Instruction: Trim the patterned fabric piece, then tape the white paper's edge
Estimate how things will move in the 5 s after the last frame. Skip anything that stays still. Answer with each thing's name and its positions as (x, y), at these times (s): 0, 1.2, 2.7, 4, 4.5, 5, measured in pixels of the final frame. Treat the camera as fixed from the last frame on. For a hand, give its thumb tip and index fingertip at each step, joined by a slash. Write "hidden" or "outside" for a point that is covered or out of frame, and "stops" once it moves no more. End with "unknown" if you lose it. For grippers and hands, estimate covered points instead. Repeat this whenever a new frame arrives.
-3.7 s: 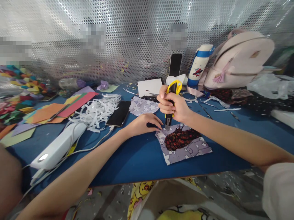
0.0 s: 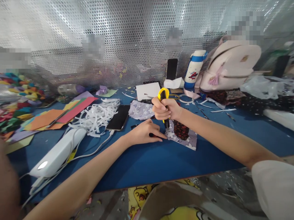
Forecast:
yellow and black utility knife: (165, 108) (163, 108) (163, 107) (163, 106) (164, 108) (159, 113)
left hand: (163, 141)/(167, 140) (164, 139)/(167, 139) (162, 135)/(167, 133) stops
right hand: (159, 107)/(165, 107) (155, 106)/(162, 107) (155, 107)/(160, 108) (153, 105)/(156, 104) (154, 107)/(158, 108) (151, 116)/(154, 116)

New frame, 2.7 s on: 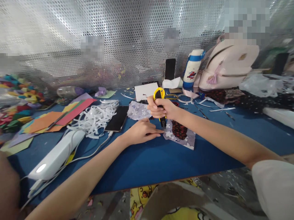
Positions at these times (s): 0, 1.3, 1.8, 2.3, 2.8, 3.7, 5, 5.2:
yellow and black utility knife: (161, 108) (161, 107) (161, 108) (156, 114) (161, 111) (166, 98) (170, 95) (185, 79)
purple patterned fabric piece with dark floral patch: (180, 132) (180, 132) (180, 132) (180, 133) (180, 131) (176, 128) (169, 127) (170, 125)
left hand: (161, 135)/(165, 133) (161, 135)/(166, 134) (161, 135)/(166, 135) (160, 136)/(166, 134) (160, 135)/(164, 135) (159, 122)/(158, 125) (162, 122)/(151, 125) (158, 117)/(150, 125)
right hand: (152, 107)/(157, 108) (151, 105)/(154, 104) (152, 108)/(155, 108) (149, 117)/(151, 117) (152, 113)/(156, 113) (153, 101)/(158, 104) (156, 96)/(161, 102) (171, 70)/(176, 76)

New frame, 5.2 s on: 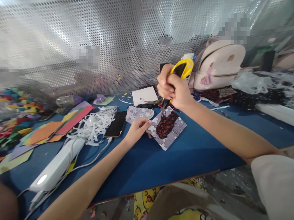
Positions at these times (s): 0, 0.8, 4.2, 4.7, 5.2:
yellow and black utility knife: (174, 84) hidden (183, 117) stops
purple patterned fabric piece with dark floral patch: (167, 127) (167, 127) (150, 108) (144, 107) (149, 109)
scissors with red and yellow handles: (166, 104) (166, 104) (166, 104) (164, 104) (177, 76)
left hand: (154, 120)/(147, 128) (148, 116)/(145, 124) (145, 116)/(142, 115) (142, 114)/(139, 113) (145, 116)/(143, 117)
right hand: (160, 78)/(166, 82) (176, 113)/(171, 108) unknown

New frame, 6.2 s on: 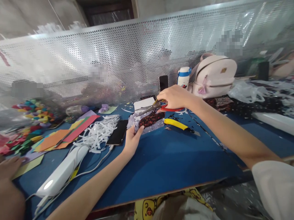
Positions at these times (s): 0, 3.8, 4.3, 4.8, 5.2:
scissors with red and yellow handles: (158, 106) (159, 85) (159, 86) (156, 105) (155, 108)
left hand: (145, 125)/(142, 131) (143, 124)/(144, 124) (143, 124)/(144, 124) (144, 125)/(143, 127) (145, 126)/(145, 129)
right hand: (157, 110)/(163, 104) (156, 101)/(162, 95) (154, 98)/(161, 96) (155, 112)/(162, 104) (155, 115)/(161, 107)

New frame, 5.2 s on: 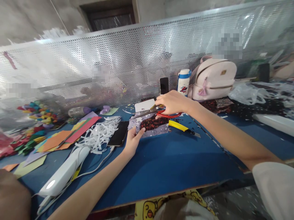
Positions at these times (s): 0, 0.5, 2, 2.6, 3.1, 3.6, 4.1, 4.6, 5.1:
purple patterned fabric piece with dark floral patch: (152, 123) (152, 123) (153, 123) (144, 117) (148, 120) (146, 120) stops
scissors with red and yellow handles: (155, 109) (155, 109) (155, 105) (154, 99) (160, 92) (163, 97) (161, 98) stops
left hand: (146, 127)/(145, 130) (146, 127)/(144, 131) (146, 127)/(145, 127) (141, 125)/(140, 130) (143, 125)/(143, 125) (142, 125)/(141, 124) (142, 125)/(141, 127) (141, 125)/(142, 122) (139, 124)/(140, 124)
right hand: (155, 116)/(161, 109) (156, 115)/(163, 110) (156, 116)/(160, 109) (148, 107)/(153, 104) (152, 97)/(159, 97) (166, 102)/(169, 94) stops

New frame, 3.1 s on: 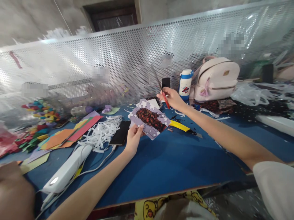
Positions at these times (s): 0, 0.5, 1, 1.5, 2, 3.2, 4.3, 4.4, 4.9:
scissors with red and yellow handles: (163, 92) (166, 97) (164, 98) (163, 99) (163, 99) (163, 99) (162, 102) stops
left hand: (145, 125)/(145, 125) (144, 124)/(143, 124) (144, 125)/(142, 126) (143, 124)/(143, 122) (141, 123)/(142, 124) (139, 123)/(140, 119) (141, 123)/(142, 121) stops
right hand: (154, 97)/(161, 97) (168, 102)/(171, 94) (169, 100)/(170, 94) (169, 101)/(170, 95) (168, 101)/(171, 96) (168, 101)/(173, 99) (167, 103)/(171, 100) (166, 103)/(171, 100) (164, 105)/(169, 100)

